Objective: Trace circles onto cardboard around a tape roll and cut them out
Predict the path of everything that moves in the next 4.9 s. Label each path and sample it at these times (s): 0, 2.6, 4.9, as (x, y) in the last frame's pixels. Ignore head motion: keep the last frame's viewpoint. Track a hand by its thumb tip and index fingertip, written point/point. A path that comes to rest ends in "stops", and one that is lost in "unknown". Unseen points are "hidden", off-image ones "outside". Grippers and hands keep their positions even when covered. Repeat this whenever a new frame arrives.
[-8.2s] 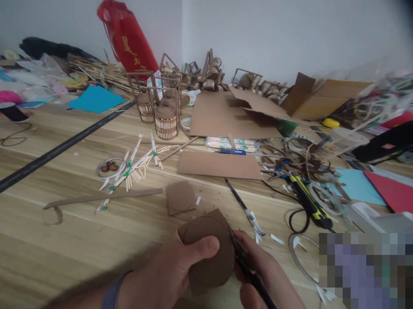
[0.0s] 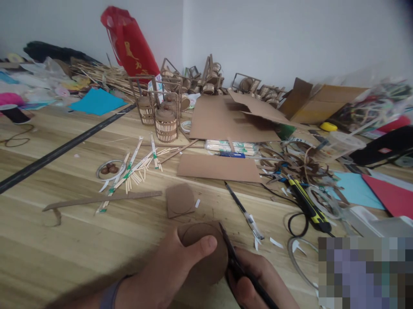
brown cardboard piece with traced circle: (205, 252) (210, 254) (326, 251)
black scissors: (235, 263) (239, 266) (329, 288)
left hand: (218, 235)/(214, 222) (226, 243)/(232, 243) (378, 271)/(331, 236)
right hand: (238, 286)/(223, 288) (235, 278)/(217, 273) unknown

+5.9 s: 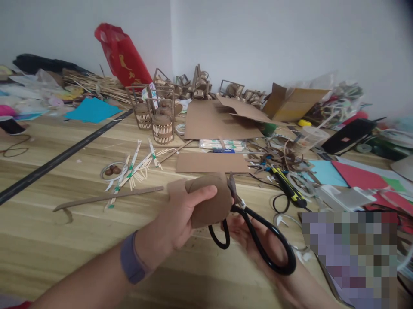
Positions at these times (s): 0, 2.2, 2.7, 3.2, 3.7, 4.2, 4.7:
brown cardboard piece with traced circle: (210, 200) (205, 222) (207, 221) (212, 234) (196, 206) (204, 218) (206, 225)
black scissors: (241, 209) (232, 223) (254, 207) (251, 214) (247, 221) (234, 224) (229, 222)
left hand: (223, 188)/(219, 185) (219, 213)/(221, 219) (214, 205)/(210, 201) (227, 218)/(232, 220) (205, 196)/(205, 196) (215, 207)/(216, 210) (216, 214)/(218, 216)
right hand: (260, 221)/(236, 221) (243, 226)/(223, 241) (234, 214)/(235, 208) (224, 220)/(232, 213) (259, 221)/(232, 231) (251, 228)/(218, 237) (252, 225)/(217, 239)

